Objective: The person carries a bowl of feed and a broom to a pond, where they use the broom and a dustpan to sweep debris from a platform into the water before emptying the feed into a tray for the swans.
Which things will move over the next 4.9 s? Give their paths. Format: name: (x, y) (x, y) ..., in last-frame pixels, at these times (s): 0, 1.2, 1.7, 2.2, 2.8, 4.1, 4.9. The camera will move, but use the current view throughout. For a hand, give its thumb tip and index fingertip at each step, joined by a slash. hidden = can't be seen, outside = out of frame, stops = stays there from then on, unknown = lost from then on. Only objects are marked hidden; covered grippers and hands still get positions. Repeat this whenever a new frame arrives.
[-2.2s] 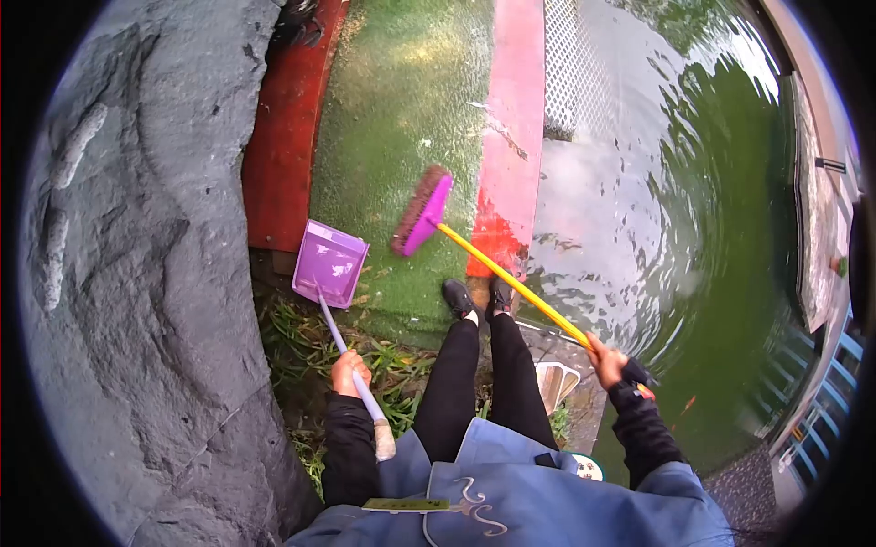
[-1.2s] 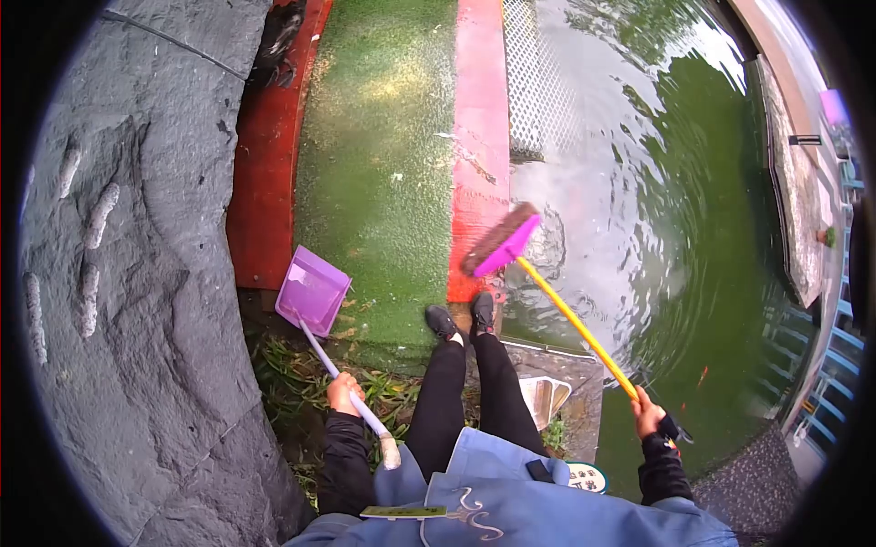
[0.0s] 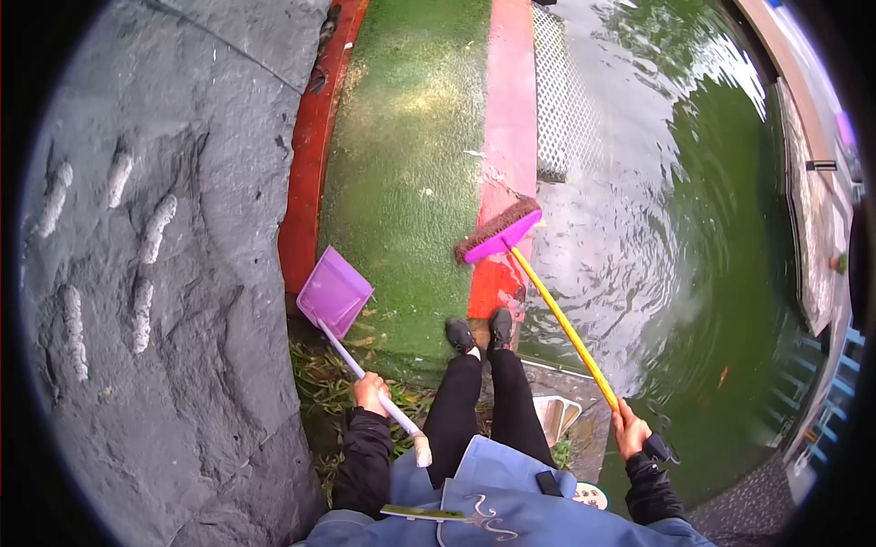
magenta broom with yellow handle: (516, 253) (475, 227) (486, 236) (603, 318) (615, 331) (445, 62) (430, 68)
purple dustpan with white handle: (328, 305) (357, 297) (393, 220) (600, 228) (593, 282) (387, 94) (389, 58)
left hand: (375, 371)/(371, 380) (374, 369)/(374, 370) (395, 342)/(394, 334) (546, 323)/(545, 315) (562, 330)/(559, 332) (393, 149)/(386, 154) (398, 175)/(390, 170)
right hand: (617, 410)/(623, 394) (570, 380)/(573, 365) (572, 386)/(578, 371) (579, 470)/(579, 467) (570, 449)/(564, 455) (490, 201)/(497, 182) (483, 165)/(484, 154)

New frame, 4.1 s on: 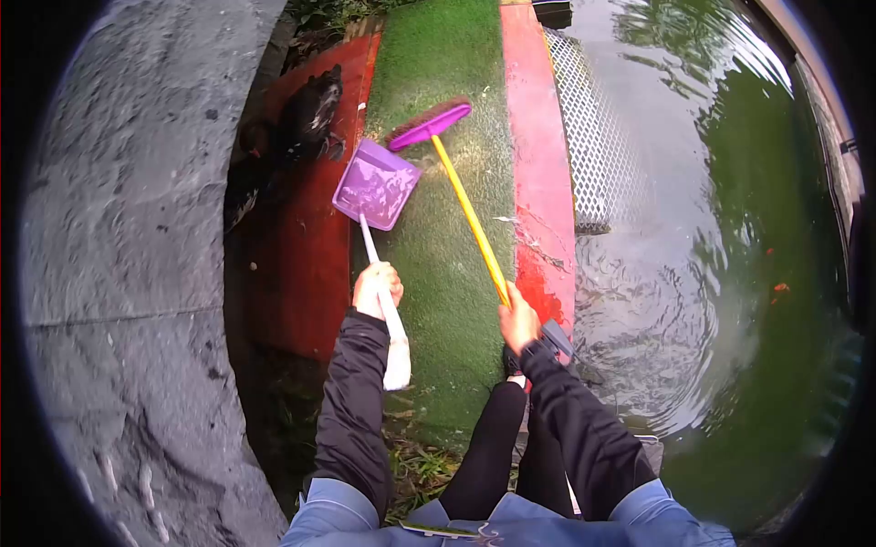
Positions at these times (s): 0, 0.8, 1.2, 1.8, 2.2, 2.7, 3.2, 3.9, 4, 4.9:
magenta broom with yellow handle: (437, 141) (432, 140) (525, 170) (392, 117) (405, 173) (569, 263) (666, 382) (662, 409) (668, 407) (669, 291)
purple dustpan with white handle: (371, 198) (377, 142) (330, 242) (329, 286) (340, 297) (416, 241) (667, 254) (650, 339) (648, 344) (484, 217)
left hand: (387, 263)/(379, 273) (405, 280)/(396, 274) (401, 358)/(392, 351) (390, 381)/(384, 380) (397, 390)/(392, 387) (432, 394)/(428, 386) (602, 370)/(601, 361) (609, 380)/(605, 382) (599, 385)/(595, 387) (428, 387)/(437, 383)
right hand: (507, 307)/(514, 283) (506, 247)/(506, 234) (663, 312)/(663, 292) (426, 215)/(429, 194) (512, 271)/(511, 252) (648, 443)/(656, 424) (602, 522)/(615, 512) (602, 515)/(602, 510) (605, 515)/(605, 510) (623, 473)/(638, 458)

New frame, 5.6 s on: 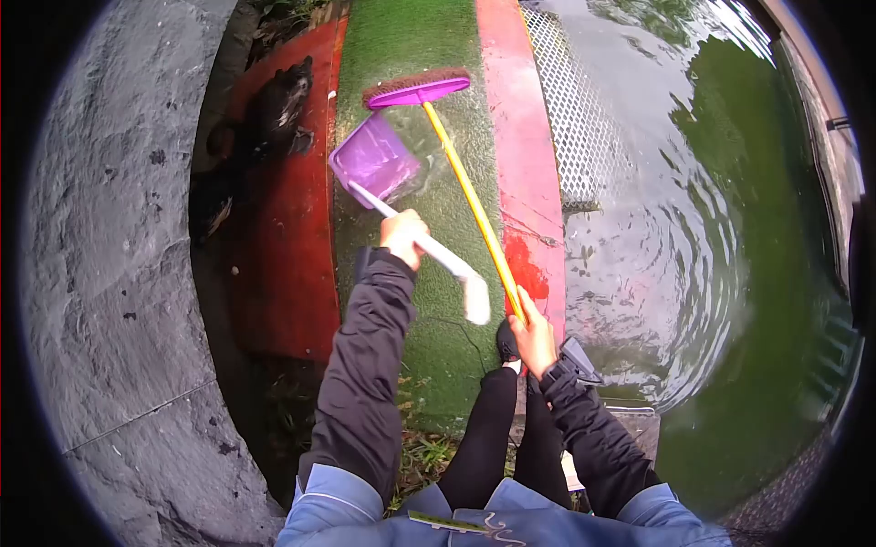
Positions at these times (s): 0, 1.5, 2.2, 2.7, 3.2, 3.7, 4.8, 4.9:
magenta broom with yellow handle: (428, 109) (369, 174) (541, 205) (401, 202) (509, 237) (613, 188) (630, 200) (561, 146)
purple dustpan with white handle: (367, 171) (314, 279) (320, 280) (314, 297) (327, 289) (335, 280) (332, 241) (334, 239)
left hand: (412, 216)/(406, 226) (401, 373)/(394, 372) (402, 368)/(398, 369) (398, 377)/(394, 378) (408, 381)/(403, 380) (408, 371)/(403, 371) (402, 358)/(400, 360) (402, 355)/(400, 356)
right hand: (516, 319)/(526, 287) (551, 284)/(544, 262) (695, 354)/(696, 334) (582, 338)/(580, 315) (658, 373)/(662, 354) (703, 409)/(712, 391) (678, 405)/(689, 388) (651, 358)/(660, 337)

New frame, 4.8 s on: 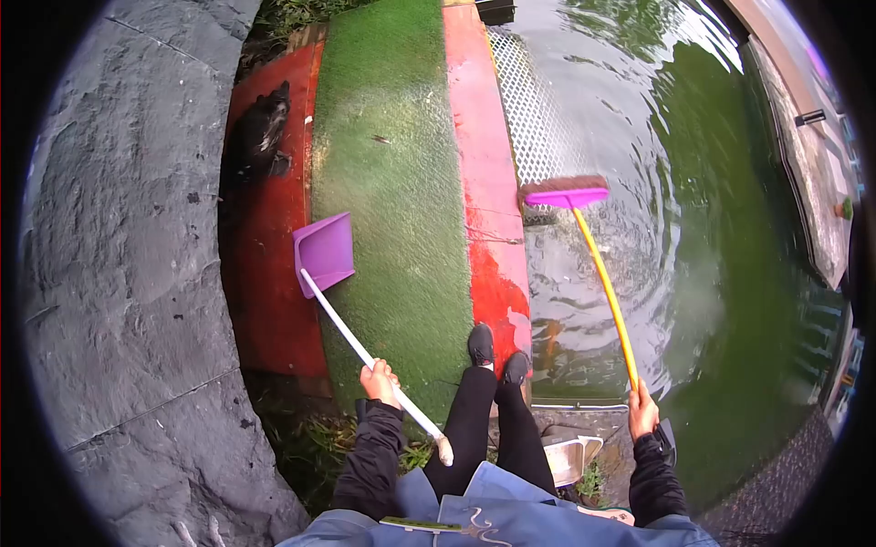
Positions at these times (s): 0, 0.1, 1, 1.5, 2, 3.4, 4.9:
magenta broom with yellow handle: (578, 215) (513, 173) (488, 181) (624, 329) (621, 367) (656, 252) (449, 37)
purple dustpan with white handle: (318, 261) (319, 259) (314, 272) (454, 205) (616, 262) (568, 179) (342, 73)
left hand: (381, 361)/(379, 362) (381, 358)/(379, 359) (376, 359)/(377, 361) (459, 360)/(455, 358) (577, 340)/(574, 342) (483, 327)/(485, 326) (388, 166)/(381, 168)
right hand: (633, 393)/(643, 377) (601, 351)/(609, 332) (605, 323)/(608, 303) (610, 433)/(613, 428) (585, 471)/(580, 475) (623, 411)/(626, 400) (509, 115)/(513, 103)

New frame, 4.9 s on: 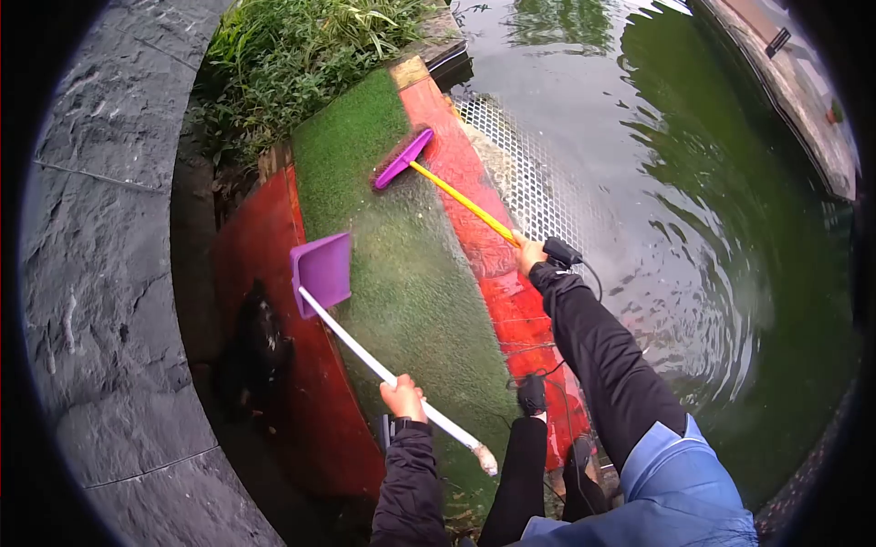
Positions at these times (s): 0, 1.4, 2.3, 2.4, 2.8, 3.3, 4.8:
magenta broom with yellow handle: (418, 168) (493, 292) (460, 272) (496, 287) (640, 323) (430, 264) (512, 133)
purple dustpan with white handle: (315, 279) (356, 421) (365, 409) (364, 411) (351, 421) (343, 410) (343, 333)
left hand: (406, 376)/(400, 380) (438, 492)/(435, 497) (436, 487)/(433, 492) (438, 488)/(434, 492) (439, 486)/(436, 488) (435, 477)/(430, 473) (377, 370)/(380, 378)
right hand: (515, 248)/(515, 230) (656, 390)/(654, 370) (605, 376)/(606, 356) (640, 403)/(642, 383) (724, 468)/(730, 450) (585, 368)/(586, 348) (668, 223)/(666, 212)

